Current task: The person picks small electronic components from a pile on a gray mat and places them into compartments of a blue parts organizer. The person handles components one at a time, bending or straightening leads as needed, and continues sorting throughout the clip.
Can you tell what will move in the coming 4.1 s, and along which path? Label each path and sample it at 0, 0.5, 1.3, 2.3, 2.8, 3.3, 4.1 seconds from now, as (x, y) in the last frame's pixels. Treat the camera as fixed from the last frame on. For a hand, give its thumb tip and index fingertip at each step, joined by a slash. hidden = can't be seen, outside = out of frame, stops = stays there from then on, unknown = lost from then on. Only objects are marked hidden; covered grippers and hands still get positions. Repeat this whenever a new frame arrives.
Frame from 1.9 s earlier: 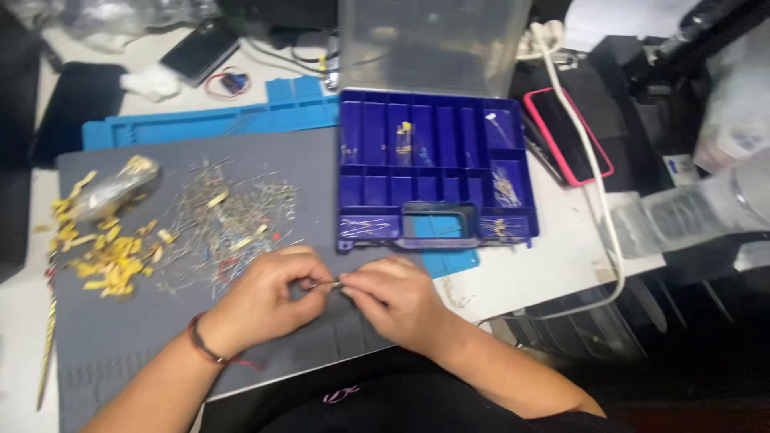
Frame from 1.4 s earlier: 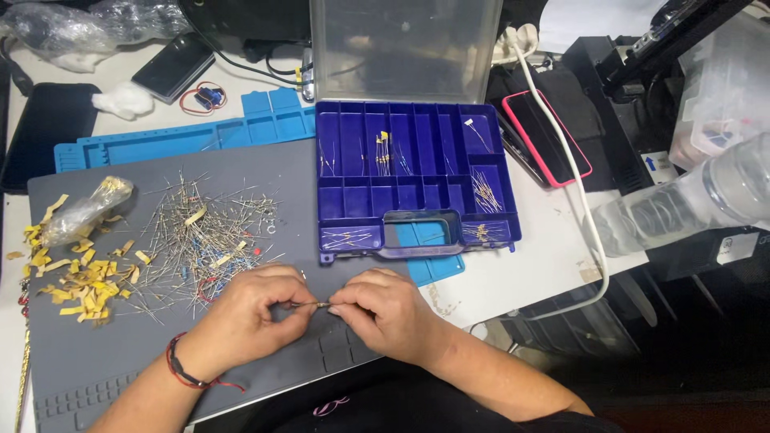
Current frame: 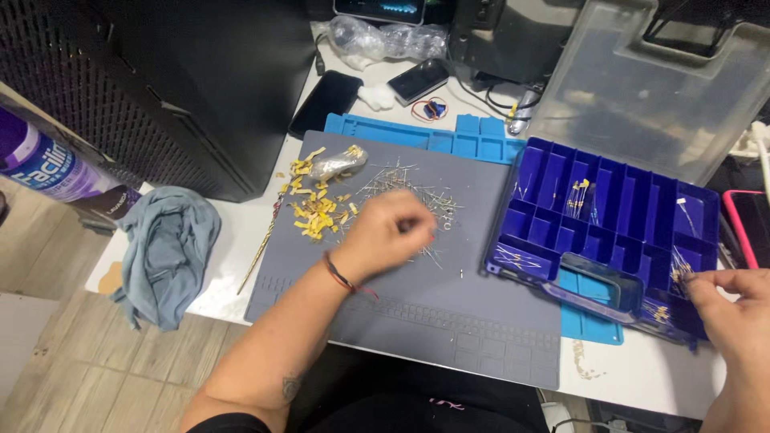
left hand: (425, 224)/(429, 231) (379, 183)/(378, 185) (405, 228)/(421, 223) (441, 224)/(442, 222) (457, 251)/(463, 247) (451, 245)/(457, 237) (447, 249)/(453, 244)
right hand: (694, 276)/(699, 274) (692, 272)/(695, 282) (685, 284)/(684, 289) (479, 252)/(484, 233) (475, 246)/(474, 240) (487, 233)/(482, 231) (481, 243)/(480, 240)

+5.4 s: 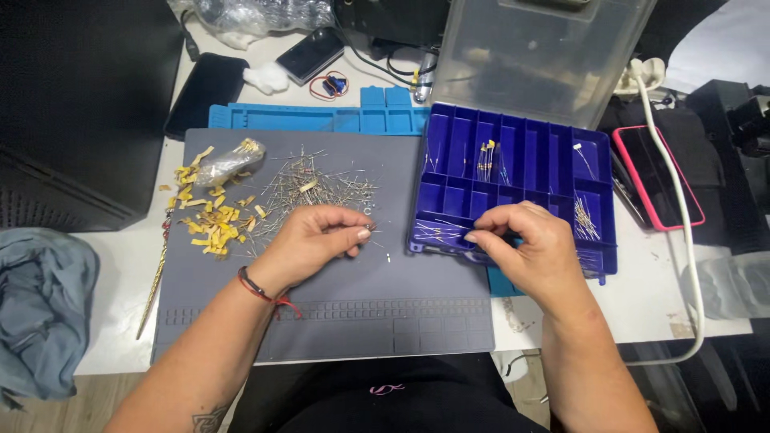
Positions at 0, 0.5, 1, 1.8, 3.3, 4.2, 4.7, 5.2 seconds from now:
small resistor with wire leads: (460, 232) (505, 233) (610, 222) (599, 222) hidden hidden hidden hidden
small component with wire leads: hidden hidden hidden hidden (390, 238) (419, 233) (592, 153) (572, 168)
small resistor with wire leads: hidden hidden hidden hidden hidden (384, 237) (416, 199) (393, 169)
left hand: (366, 234)/(371, 223) (359, 232)/(366, 219) (358, 235)/(368, 222) (363, 237)/(367, 219) (372, 245)/(380, 225) (367, 246)/(374, 224) (403, 209)/(400, 189) (391, 188)/(384, 176)
right hand: (473, 233)/(477, 225) (516, 236)/(524, 232) (617, 233)/(633, 228) (613, 231)/(628, 225) (400, 243)/(397, 237) (445, 235)/(446, 236) (600, 157)/(610, 164) (576, 172)/(584, 176)

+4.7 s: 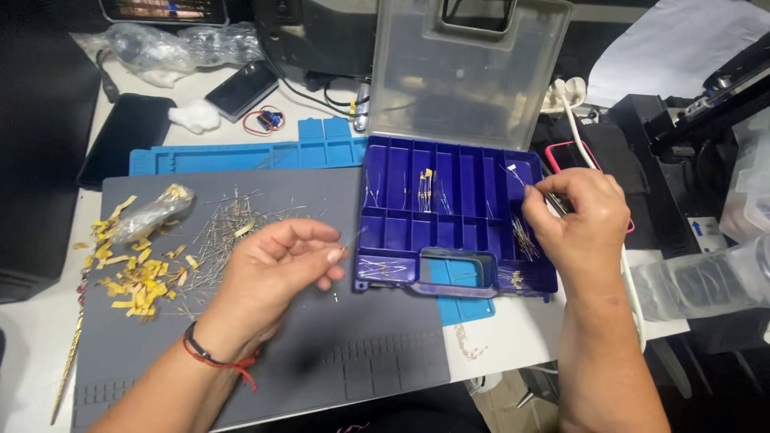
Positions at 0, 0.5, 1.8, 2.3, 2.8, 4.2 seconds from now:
small component with wire leads: (520, 180) (505, 195) hidden hidden hidden hidden
small resistor with wire leads: (351, 243) (329, 210) (362, 238) (362, 241) (363, 240) (529, 226)
left hand: (337, 255)/(334, 233) (327, 231)/(320, 218) (354, 251)/(354, 232) (353, 251)/(354, 233) (352, 254)/(354, 234) (345, 242)/(344, 224)
right hand: (528, 183)/(537, 190) (509, 198)/(516, 202) (377, 233)/(370, 231) (377, 238)/(371, 238) (375, 239)/(371, 236) (546, 227)/(540, 228)

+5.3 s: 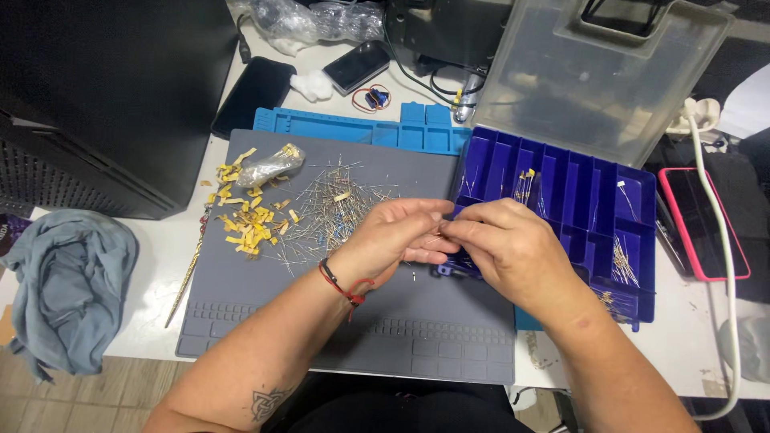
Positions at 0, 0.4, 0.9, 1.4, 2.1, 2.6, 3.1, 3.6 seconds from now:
small resistor with wire leads: hidden hidden (458, 239) (466, 250) (627, 291) (607, 292) (611, 294) hidden
left hand: (439, 219)/(449, 209) (444, 238)/(451, 211) (448, 247)/(454, 240) (446, 256)/(448, 254) (438, 246)/(441, 244) (440, 244)/(443, 246) (438, 245)/(443, 247) (447, 253)/(449, 250)
right hand: (455, 232)/(444, 231) (463, 231)/(456, 229) (472, 240)/(465, 239) (484, 250)/(484, 247) (645, 298)/(645, 292) (630, 304)/(627, 294) (626, 306)/(625, 290) (467, 264)/(463, 251)

